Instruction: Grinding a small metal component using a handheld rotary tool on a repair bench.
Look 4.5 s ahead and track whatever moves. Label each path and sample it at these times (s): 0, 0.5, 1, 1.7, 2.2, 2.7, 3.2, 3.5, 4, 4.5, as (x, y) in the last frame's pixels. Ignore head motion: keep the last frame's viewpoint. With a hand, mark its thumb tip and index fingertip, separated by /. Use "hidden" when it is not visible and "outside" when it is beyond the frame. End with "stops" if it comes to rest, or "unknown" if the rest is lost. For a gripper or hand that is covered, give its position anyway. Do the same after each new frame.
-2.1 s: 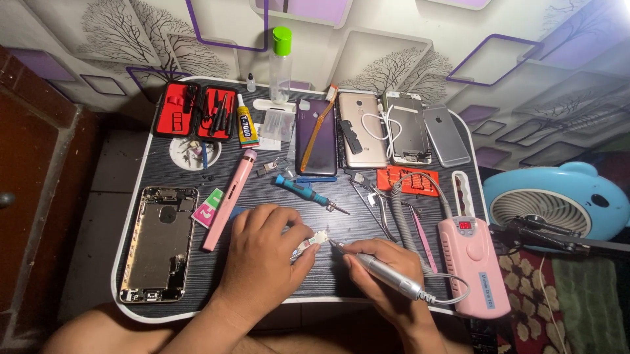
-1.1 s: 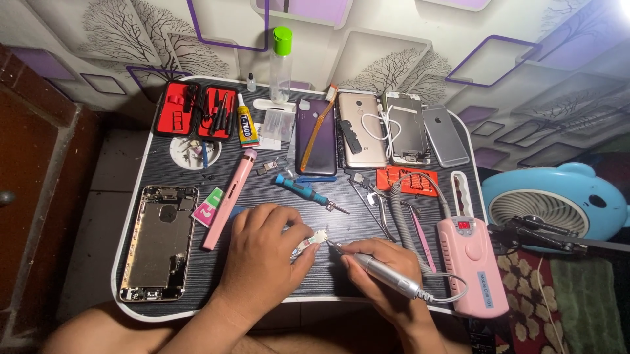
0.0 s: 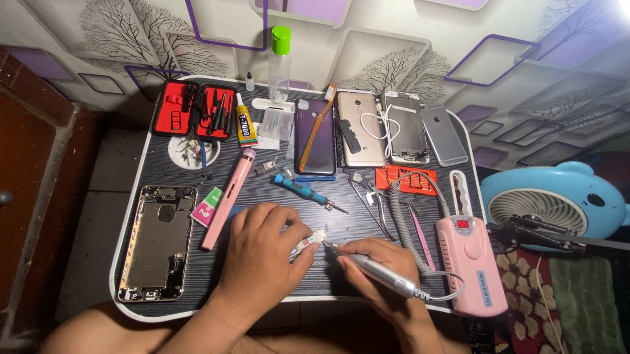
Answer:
small metal-shielded circuit board: (302, 245) (302, 244) (302, 244) (302, 244) (303, 244) (302, 244) (303, 244) (303, 244) (304, 234) (303, 231)

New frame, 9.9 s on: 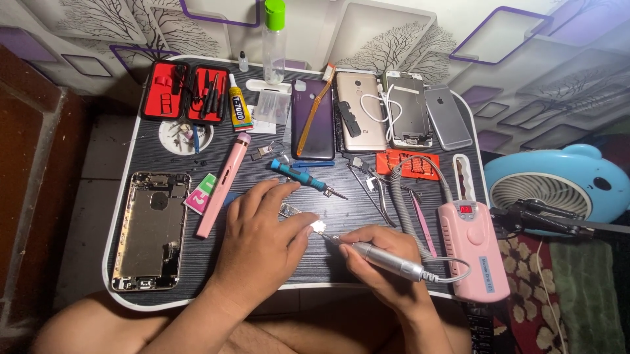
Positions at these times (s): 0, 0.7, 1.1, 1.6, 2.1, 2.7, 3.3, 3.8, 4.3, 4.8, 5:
silver rotary tool handpiece: (384, 259) (394, 256) (393, 253) (395, 255) (397, 258) (384, 270) (374, 271) stops
small metal-shielded circuit board: (300, 216) (298, 219) (309, 229) (308, 231) (310, 233) (309, 231) (318, 225) stops
left hand: (306, 231)/(316, 220) (298, 223)/(296, 206) (306, 237)/(311, 213) (296, 241)/(313, 207) (298, 240)/(299, 225) (311, 250)/(301, 225) (312, 238)/(308, 229) stops
right hand: (342, 249)/(341, 242) (353, 243)/(352, 233) (353, 241)/(352, 231) (353, 245)/(354, 234) (357, 245)/(360, 234) (344, 251)/(352, 237) (342, 253)/(349, 244) stops

